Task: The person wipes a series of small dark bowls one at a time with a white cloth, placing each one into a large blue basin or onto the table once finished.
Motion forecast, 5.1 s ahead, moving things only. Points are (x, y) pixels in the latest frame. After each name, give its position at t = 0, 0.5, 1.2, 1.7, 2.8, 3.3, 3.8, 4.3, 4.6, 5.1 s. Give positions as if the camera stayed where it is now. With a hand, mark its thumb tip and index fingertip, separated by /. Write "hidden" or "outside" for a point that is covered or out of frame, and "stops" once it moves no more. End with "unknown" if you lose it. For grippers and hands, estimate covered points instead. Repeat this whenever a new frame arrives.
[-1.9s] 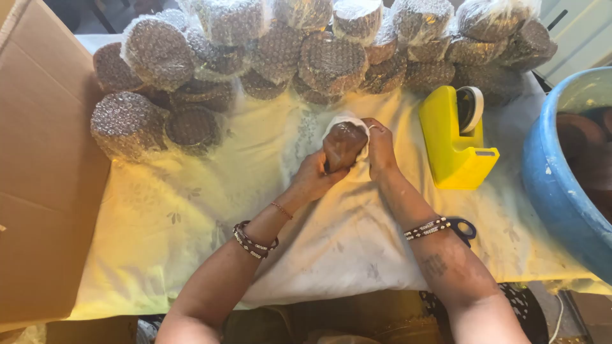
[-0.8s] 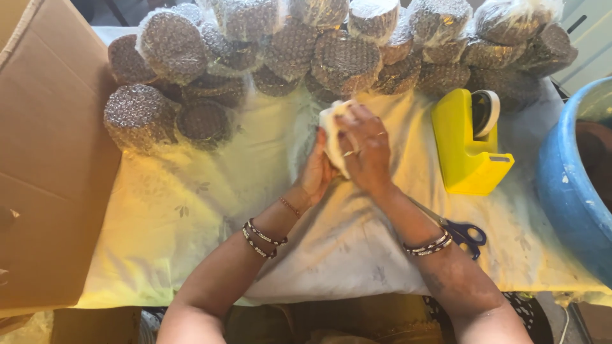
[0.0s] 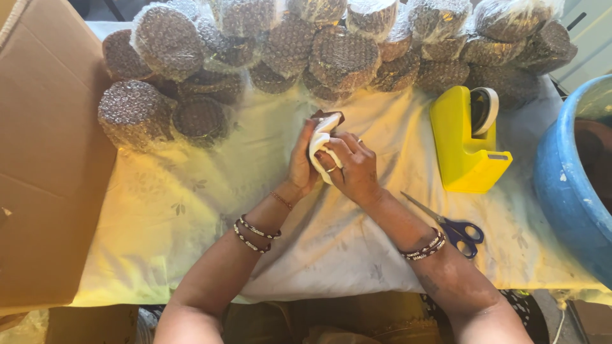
dark brown wooden bowl with notched sides: (325, 134) (329, 145) (323, 140) (327, 142) (323, 152) (312, 137) (323, 132) (314, 130) (321, 146) (332, 158)
white cloth: (323, 145) (332, 145) (334, 165) (339, 169) (331, 132) (330, 129) (330, 146) (337, 132) (347, 119) (339, 130)
left hand: (306, 123)/(331, 118) (316, 129)/(333, 115) (317, 127)/(326, 104) (324, 131)/(330, 105) (319, 132)/(334, 120) (299, 119)/(310, 100) (315, 126)/(329, 118) (294, 116)/(312, 114) (308, 122)/(324, 121) (328, 138)/(341, 140)
right hand: (319, 154)/(326, 145) (328, 151)/(330, 142) (336, 155)/(328, 150) (339, 162)/(329, 156) (348, 133)/(341, 120) (349, 134)/(353, 121) (321, 160)/(325, 139) (330, 144)/(334, 132) (350, 128)/(360, 110) (362, 139)/(350, 120)

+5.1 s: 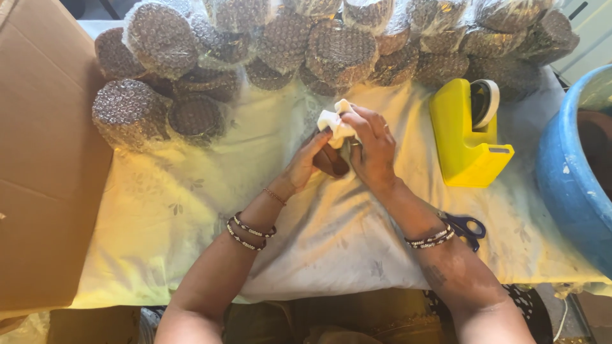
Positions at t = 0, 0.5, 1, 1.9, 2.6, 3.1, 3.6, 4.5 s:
dark brown wooden bowl with notched sides: (330, 155) (298, 120) (297, 118) (342, 139) (352, 143) (353, 148) (333, 152) (298, 117)
white cloth: (336, 125) (337, 123) (347, 120) (375, 134) (360, 119) (346, 119) (327, 135) (349, 148)
left hand: (325, 134)/(338, 136) (277, 117)/(302, 120) (265, 114)/(297, 107) (342, 159)/(331, 141) (344, 170)/(348, 154) (343, 172)/(346, 159) (343, 163)/(339, 140) (312, 129)/(297, 107)
right hand: (359, 135)/(346, 115) (348, 132)/(349, 107) (358, 133)/(358, 118) (373, 111)/(370, 111) (369, 122)/(352, 117) (363, 119)/(352, 116) (341, 146)/(338, 117) (359, 161)/(343, 145)

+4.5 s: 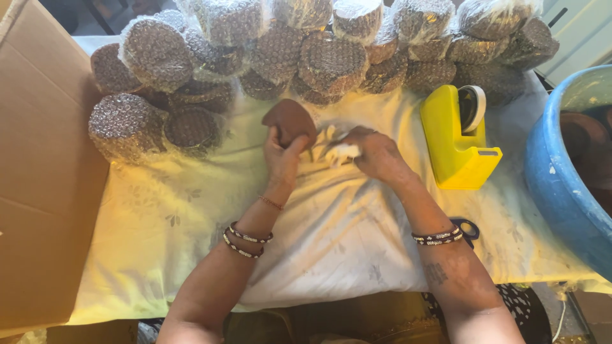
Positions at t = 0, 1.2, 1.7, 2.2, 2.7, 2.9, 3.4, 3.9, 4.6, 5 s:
dark brown wooden bowl with notched sides: (291, 124) (341, 146) (334, 149) (335, 157) (332, 166) (340, 146) (336, 148) (341, 140) (327, 147) (322, 151)
white cloth: (342, 153) (367, 125) (347, 128) (340, 134) (332, 142) (358, 130) (349, 129) (314, 148) (338, 128) (353, 135)
left hand: (306, 136)/(290, 115) (345, 178)/(332, 140) (344, 165)/(340, 145) (344, 176)/(331, 168) (340, 173)/(335, 162) (345, 172)/(329, 170) (342, 175)/(331, 167) (306, 140)/(318, 125) (331, 143)/(343, 140) (302, 129)/(316, 130)
right hand: (353, 166)/(336, 150) (368, 115)/(357, 108) (344, 133)/(342, 117) (332, 144)/(330, 121) (325, 154)/(325, 130) (352, 125)/(347, 118) (351, 143)/(338, 118) (315, 167)/(313, 135) (334, 143)/(337, 111) (354, 125)/(340, 117)

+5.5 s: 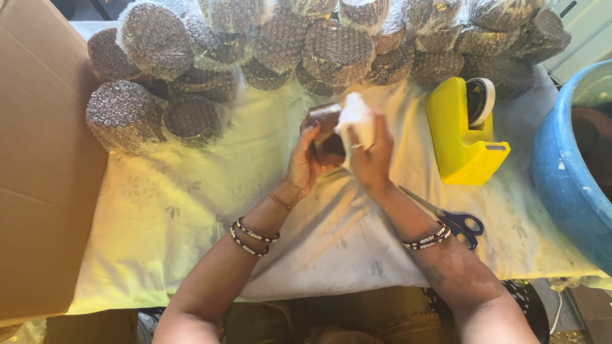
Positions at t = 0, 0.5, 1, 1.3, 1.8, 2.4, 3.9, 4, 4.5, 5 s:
dark brown wooden bowl with notched sides: (325, 135) (336, 144) (334, 145) (323, 133) (332, 143) (329, 140) (317, 135) (321, 140) (331, 151) (305, 124)
white cloth: (355, 121) (356, 123) (349, 120) (351, 136) (353, 123) (350, 130) (344, 128) (348, 127) (343, 139) (344, 119)
left hand: (310, 126)/(322, 116) (334, 135)/(344, 122) (331, 136)/(341, 126) (316, 130)/(326, 117) (329, 133)/(331, 114) (322, 129)/(328, 115) (301, 120)/(326, 112) (308, 123)/(327, 116) (320, 132)/(338, 129) (285, 118)/(298, 108)
right hand: (346, 134)/(355, 113) (357, 131)/(347, 108) (355, 135)/(345, 111) (345, 124)/(342, 123) (352, 131)/(344, 111) (341, 132)/(342, 117) (344, 148)/(347, 121) (355, 133)/(356, 106) (351, 136)/(345, 114) (340, 128)/(366, 94)

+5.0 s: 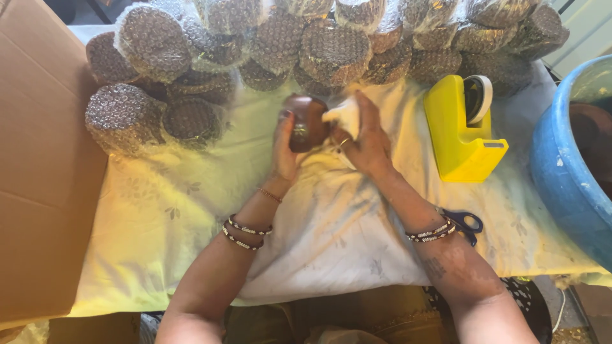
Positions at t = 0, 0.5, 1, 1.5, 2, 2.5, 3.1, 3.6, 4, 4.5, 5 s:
dark brown wooden bowl with notched sides: (305, 122) (318, 137) (331, 154) (300, 126) (296, 122) (316, 130) (321, 132) (325, 135) (324, 128) (313, 126) (330, 153)
white cloth: (344, 118) (342, 127) (340, 134) (340, 119) (338, 116) (315, 150) (323, 162) (333, 142) (339, 135) (348, 110) (339, 123)
left hand: (285, 116)/(298, 106) (312, 137)/(321, 103) (326, 136)/(334, 110) (279, 113)/(285, 91) (276, 109)/(281, 92) (300, 115)/(318, 98) (309, 121)/(315, 98) (318, 127)/(321, 100) (321, 127)/(328, 108) (296, 119)/(312, 110) (333, 140)/(337, 124)
right hand: (340, 126)/(366, 92) (352, 140)/(345, 100) (349, 133)/(344, 112) (337, 127)/(361, 93) (350, 137)/(348, 108) (335, 159)/(316, 150) (322, 153)/(309, 148) (318, 150)/(315, 133) (322, 152)/(320, 141) (353, 114)/(362, 104) (341, 133)/(353, 113)

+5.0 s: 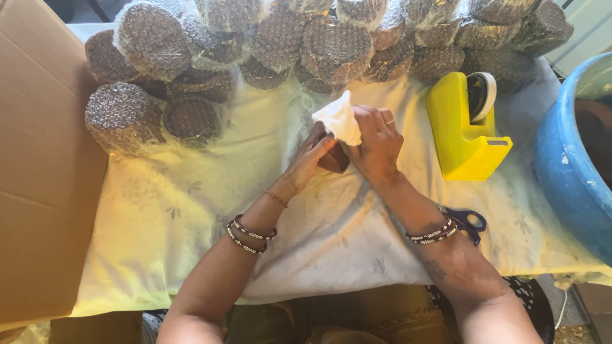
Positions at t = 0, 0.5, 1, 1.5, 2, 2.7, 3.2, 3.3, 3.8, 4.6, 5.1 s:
dark brown wooden bowl with notched sides: (331, 150) (299, 120) (303, 123) (325, 135) (329, 137) (322, 139) (333, 140) (330, 141) (331, 142) (322, 159) (323, 159)
white cloth: (339, 119) (347, 107) (342, 116) (335, 146) (336, 157) (341, 120) (349, 135) (352, 126) (363, 119) (358, 134) (358, 134)
left hand: (333, 137)/(337, 122) (281, 114)/(303, 104) (280, 114)/(301, 104) (319, 126)/(323, 103) (314, 125)/(331, 115) (307, 122)/(326, 118) (332, 139)/(325, 106) (325, 136)/(327, 107) (321, 131)/(327, 112) (319, 142)/(317, 129) (320, 143)/(318, 131)
right hand: (342, 130)/(353, 110) (347, 128)/(375, 88) (354, 135)/(346, 112) (339, 145)/(336, 119) (339, 143)/(329, 136) (357, 131)/(354, 105) (350, 136)/(348, 113) (351, 129)/(352, 112) (361, 120)/(368, 104) (426, 46)/(423, 46) (464, 26)/outside

